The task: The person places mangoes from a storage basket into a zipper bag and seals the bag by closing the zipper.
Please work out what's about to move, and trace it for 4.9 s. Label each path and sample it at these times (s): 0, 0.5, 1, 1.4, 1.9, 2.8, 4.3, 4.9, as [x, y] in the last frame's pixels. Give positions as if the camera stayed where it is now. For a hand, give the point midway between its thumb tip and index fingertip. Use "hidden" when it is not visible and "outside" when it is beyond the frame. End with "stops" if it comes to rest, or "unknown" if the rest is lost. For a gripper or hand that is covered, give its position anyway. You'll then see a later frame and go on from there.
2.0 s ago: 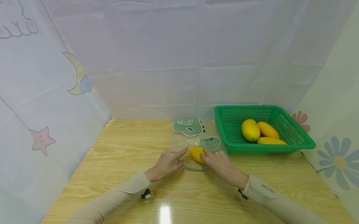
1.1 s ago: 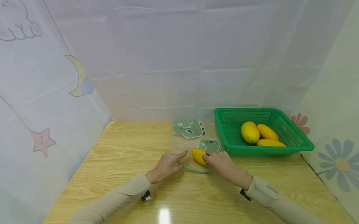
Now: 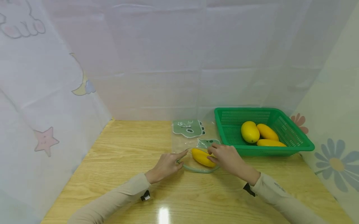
right hand: [213, 158] [217, 153] [218, 149] [222, 145] [226, 142] [233, 137] [242, 133] [247, 131]

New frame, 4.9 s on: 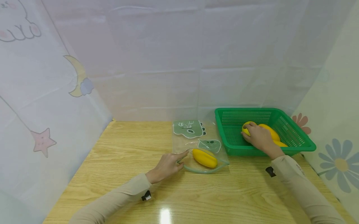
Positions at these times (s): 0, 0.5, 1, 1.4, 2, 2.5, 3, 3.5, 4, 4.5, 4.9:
right hand: [247, 132] [250, 131] [253, 130] [255, 131] [256, 134] [255, 136] [253, 132] [251, 131] [254, 134] stops

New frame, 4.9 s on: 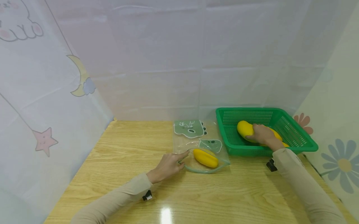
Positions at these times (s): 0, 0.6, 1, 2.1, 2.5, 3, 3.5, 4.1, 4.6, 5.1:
large yellow mango: [248, 131] [248, 130] [247, 130] [244, 127] [242, 126] [241, 125] [241, 125] [241, 125] [239, 125] [238, 126]
right hand: [255, 135] [254, 133] [254, 132] [251, 128] [250, 128] [249, 127] [249, 127] [249, 128] stops

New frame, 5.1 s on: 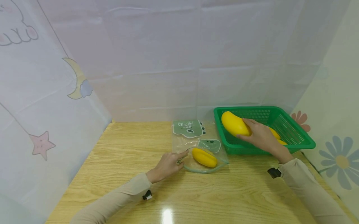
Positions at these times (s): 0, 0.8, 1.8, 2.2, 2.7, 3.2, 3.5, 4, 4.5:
large yellow mango: [236, 125] [233, 126] [229, 129] [228, 129] [226, 131] [224, 132] stops
right hand: [245, 128] [241, 129] [237, 132] [236, 133] [235, 135] [233, 136] stops

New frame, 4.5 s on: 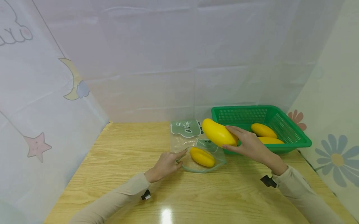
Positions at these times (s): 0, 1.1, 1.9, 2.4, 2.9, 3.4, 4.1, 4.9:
large yellow mango: [220, 134] [217, 137] [212, 145] [209, 153] [209, 158] [208, 162] [206, 165] [204, 163]
right hand: [229, 138] [227, 141] [223, 148] [220, 154] [219, 159] [218, 164] [214, 167] [211, 167]

